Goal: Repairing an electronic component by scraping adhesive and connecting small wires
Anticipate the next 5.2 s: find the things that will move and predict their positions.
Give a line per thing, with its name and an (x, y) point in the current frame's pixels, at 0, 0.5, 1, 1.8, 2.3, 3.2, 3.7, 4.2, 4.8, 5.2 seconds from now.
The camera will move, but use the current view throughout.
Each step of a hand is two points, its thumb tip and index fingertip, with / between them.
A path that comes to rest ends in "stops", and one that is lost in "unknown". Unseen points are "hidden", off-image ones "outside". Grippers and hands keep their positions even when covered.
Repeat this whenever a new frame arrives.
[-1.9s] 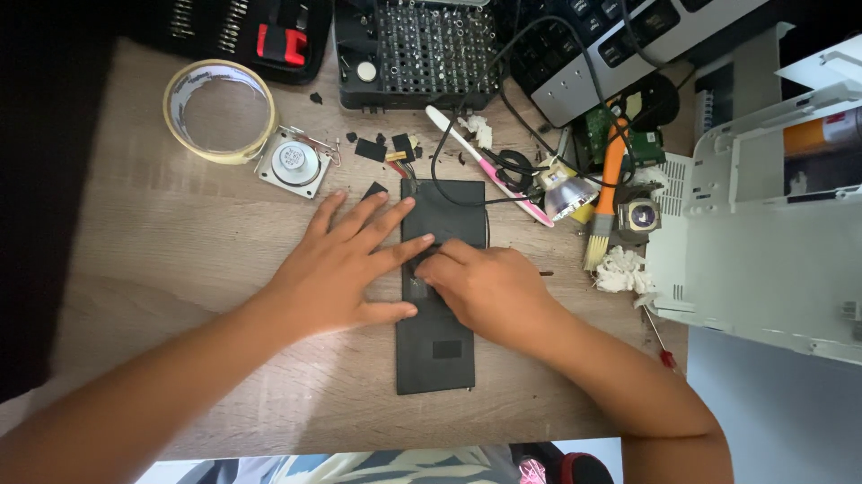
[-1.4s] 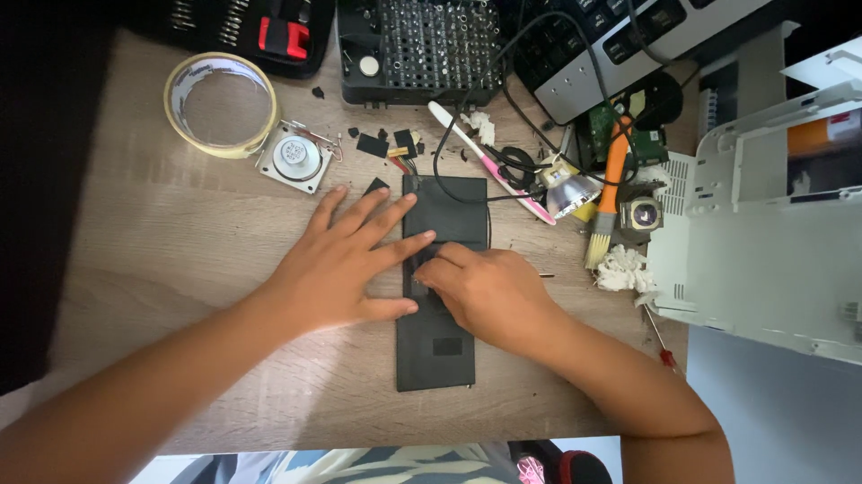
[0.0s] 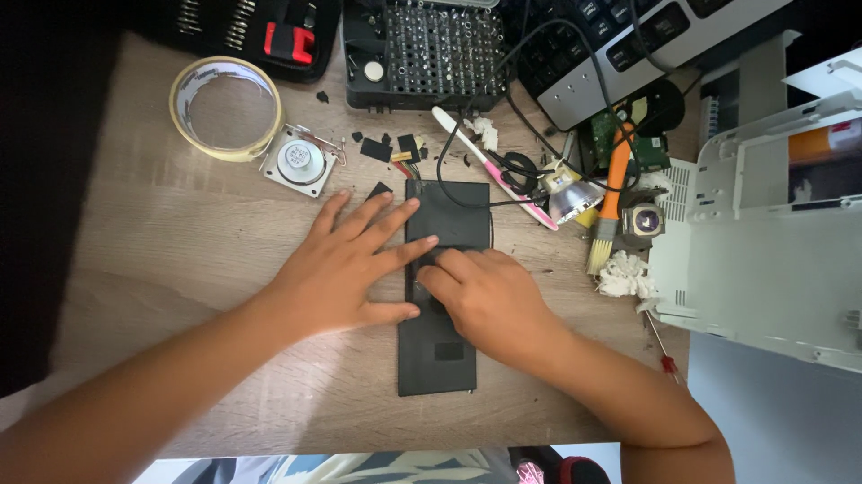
thin metal scraping tool: (483, 276) (485, 278) (478, 272) (486, 279) (484, 276) (477, 275) (474, 273) (478, 263) (477, 256) (478, 263)

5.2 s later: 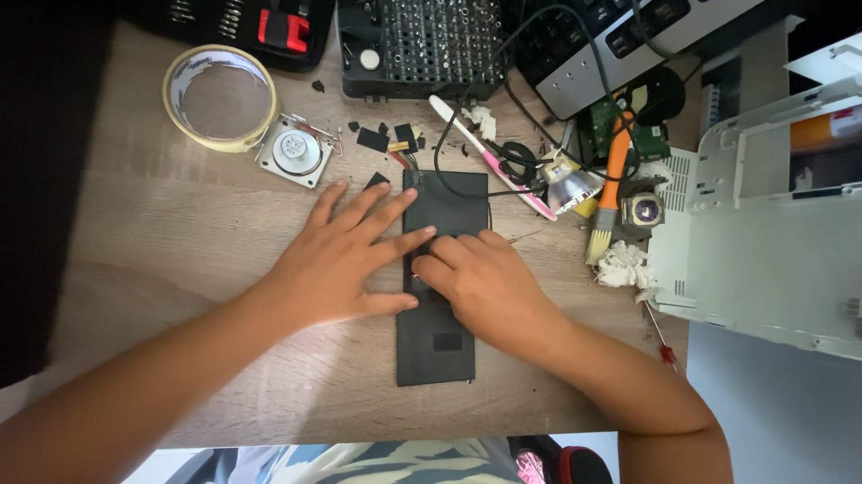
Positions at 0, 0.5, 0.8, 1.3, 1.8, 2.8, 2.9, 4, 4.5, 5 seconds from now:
thin metal scraping tool: (475, 254) (477, 254) (479, 254) (479, 256) (478, 258) (485, 265) (482, 268) (491, 263) (480, 263) (481, 262)

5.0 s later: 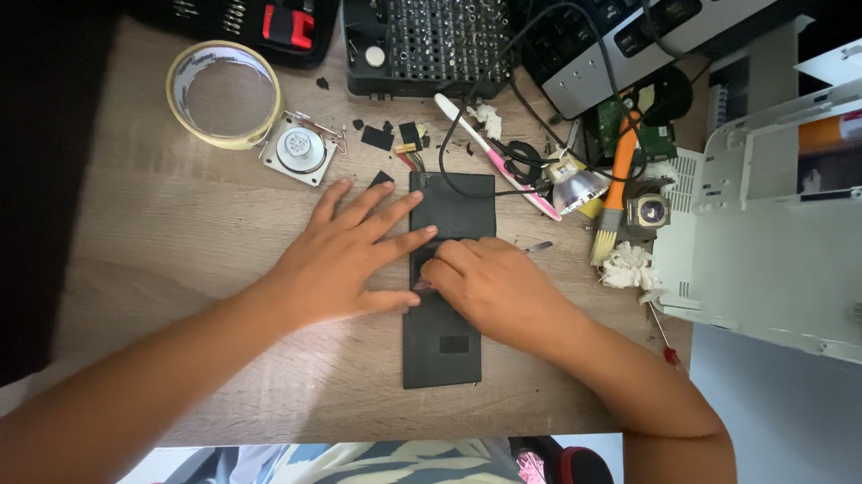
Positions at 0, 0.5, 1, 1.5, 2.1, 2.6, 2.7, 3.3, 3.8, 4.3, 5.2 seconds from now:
thin metal scraping tool: (485, 262) (481, 268) (483, 269) (472, 286) (455, 291) (484, 275) (506, 257) (497, 259) (497, 267) (495, 268) (488, 267)
left hand: (416, 302)/(429, 233) (416, 301)/(431, 233) (419, 285)/(421, 234) (410, 267)/(409, 253) (411, 275)/(407, 258) (407, 269)/(387, 270) (406, 259)/(383, 268) (420, 311)/(421, 250) stops
right hand: (430, 280)/(436, 274) (426, 283)/(428, 273) (445, 260)/(429, 252) (439, 276)/(413, 258) (422, 289)/(395, 292) (441, 270)/(428, 256) (452, 264)/(444, 251) (449, 266)/(441, 264) (451, 273)/(443, 267) (446, 273)/(440, 268) (444, 275)/(435, 269)

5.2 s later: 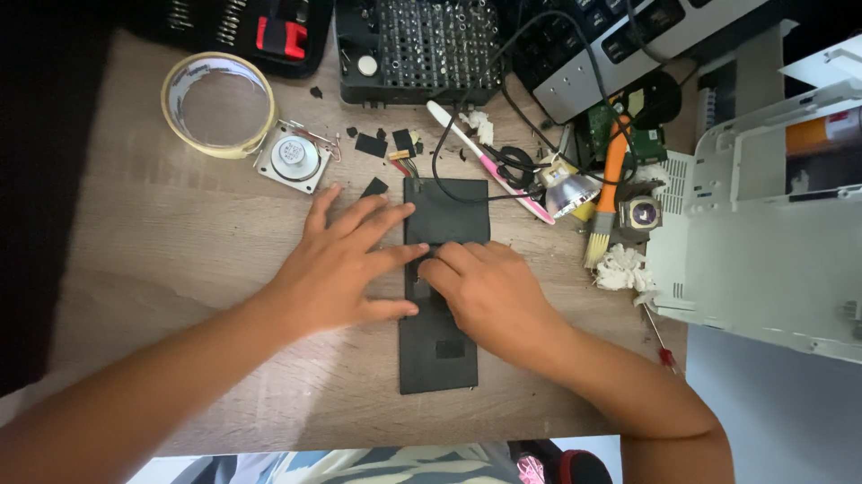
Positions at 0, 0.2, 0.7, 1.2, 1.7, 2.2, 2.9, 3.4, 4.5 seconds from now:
right hand: (439, 278)/(430, 272) (438, 279)/(429, 276) (452, 286)/(442, 288) (437, 281)/(430, 280) stops

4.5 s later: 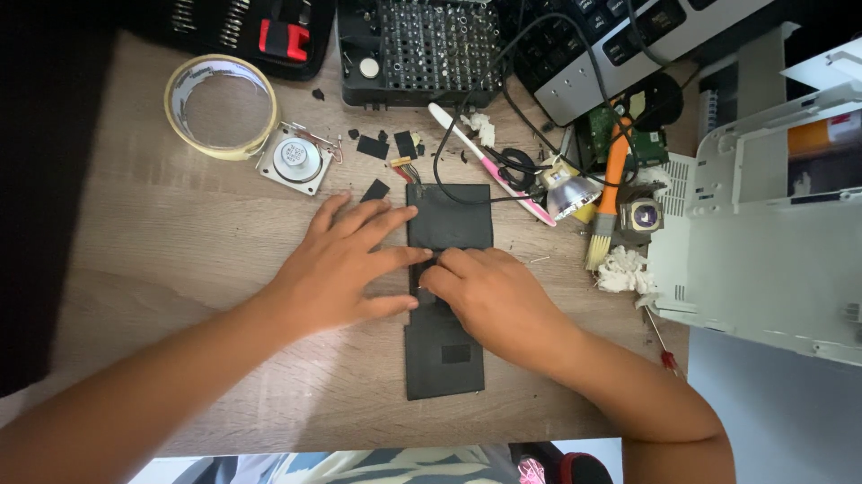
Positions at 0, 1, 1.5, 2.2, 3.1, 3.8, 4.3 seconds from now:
left hand: (416, 304)/(418, 258) (416, 304)/(416, 259) (407, 280)/(417, 257) stops
right hand: (442, 286)/(430, 283) (442, 286)/(431, 284) (442, 289)/(434, 291) (439, 286)/(430, 283) (439, 283)/(432, 283) (443, 293)/(434, 295) (444, 274)/(447, 274)

